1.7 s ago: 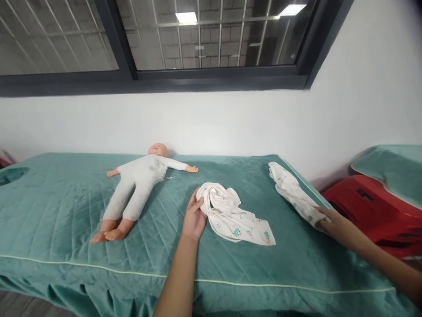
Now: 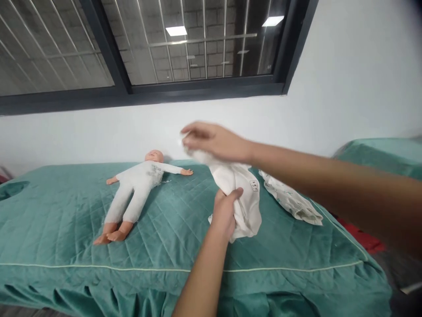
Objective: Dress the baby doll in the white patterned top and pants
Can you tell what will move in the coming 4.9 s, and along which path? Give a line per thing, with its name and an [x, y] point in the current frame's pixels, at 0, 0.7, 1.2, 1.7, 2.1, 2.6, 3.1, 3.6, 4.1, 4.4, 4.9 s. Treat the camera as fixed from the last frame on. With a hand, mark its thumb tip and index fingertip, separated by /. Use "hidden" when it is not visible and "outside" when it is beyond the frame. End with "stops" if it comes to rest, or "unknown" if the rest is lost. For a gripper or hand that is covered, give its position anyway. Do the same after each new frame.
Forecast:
white patterned baby top: [236, 187] [218, 218] [229, 211] [233, 198] [237, 217] [224, 206] [219, 197] stops
left hand: [242, 190]/[237, 181] [221, 230]/[222, 226] [206, 190]/[203, 192] [188, 183]/[187, 180] [187, 190]/[185, 191] [214, 197]/[215, 193] [209, 182]/[204, 178] [208, 179]/[203, 175] stops
right hand: [191, 137]/[186, 132] [225, 199]/[221, 202] [222, 183]/[218, 187] [272, 171]/[261, 173] [267, 182]/[267, 182] [229, 197]/[232, 191] [223, 181]/[231, 171] [223, 179]/[228, 168] [220, 178]/[226, 171] stops

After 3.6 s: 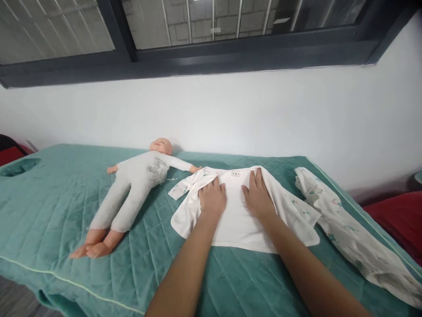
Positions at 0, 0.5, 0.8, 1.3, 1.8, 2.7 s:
white patterned baby top: [236, 210] [236, 205] [237, 209] [238, 209] [240, 214] [228, 241]
left hand: [223, 185]/[217, 176] [223, 182]/[215, 175] [223, 182]/[217, 175] [223, 180]/[218, 174] [227, 193]/[216, 183] [220, 246]/[217, 227]
right hand: [245, 186]/[253, 172] [239, 183]/[247, 174] [239, 183]/[247, 175] [239, 183]/[248, 175] [237, 190]/[247, 181] [266, 247]/[261, 234]

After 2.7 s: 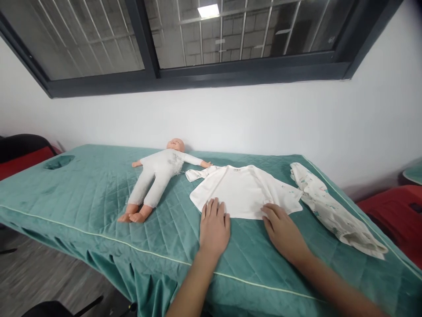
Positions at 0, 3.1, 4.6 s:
baby doll with white cloth body: [160, 166] [247, 181] [251, 186]
white patterned baby top: [239, 191] [239, 191] [220, 189]
left hand: [227, 215]/[225, 204] [231, 178]/[234, 178] [189, 174]/[185, 166]
right hand: [263, 218]/[260, 210] [251, 151]/[251, 149] [220, 165]/[222, 160]

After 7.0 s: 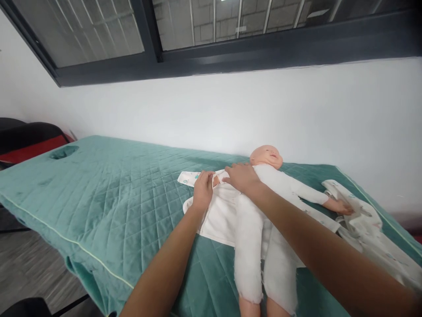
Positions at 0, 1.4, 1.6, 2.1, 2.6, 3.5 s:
baby doll with white cloth body: [266, 203] [255, 201] [251, 199] [247, 199] [247, 195] [247, 195]
white patterned baby top: [222, 213] [220, 213] [282, 227] [277, 223] [245, 196] [246, 186]
left hand: [211, 176]/[215, 176] [224, 166]/[224, 172] [231, 163]/[231, 169] [248, 161]/[245, 165] [264, 225]/[278, 213] [248, 195]/[242, 206]
right hand: [224, 179]/[229, 175] [282, 180]/[282, 178] [274, 181]/[275, 178] [263, 185]/[266, 178] unknown

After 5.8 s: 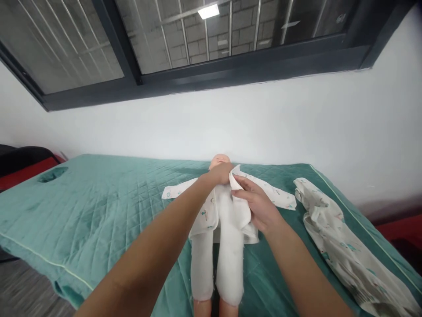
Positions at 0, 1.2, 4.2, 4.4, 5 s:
baby doll with white cloth body: [222, 204] [216, 211] stops
white patterned baby top: [231, 203] [214, 207] [227, 197] [224, 199] [223, 198]
left hand: [236, 177]/[234, 178] [191, 228]/[194, 220] unknown
right hand: [232, 190]/[228, 178] [223, 202]/[221, 189] [292, 196]/[285, 194] unknown

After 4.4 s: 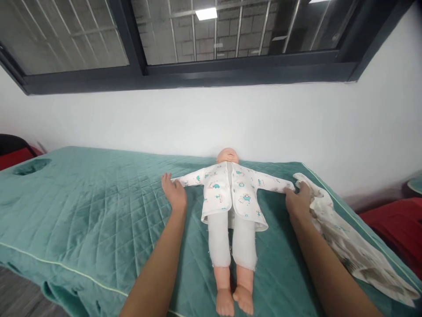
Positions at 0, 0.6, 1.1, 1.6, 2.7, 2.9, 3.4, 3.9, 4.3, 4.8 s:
left hand: [177, 181]/[173, 174] [192, 184]/[187, 178] [188, 185]/[182, 180] [186, 185]/[182, 181] [201, 222]/[201, 224] [205, 219]/[205, 209] [201, 204]/[202, 208] [182, 204]/[181, 205] [189, 208]/[182, 201] [194, 215]/[194, 199]

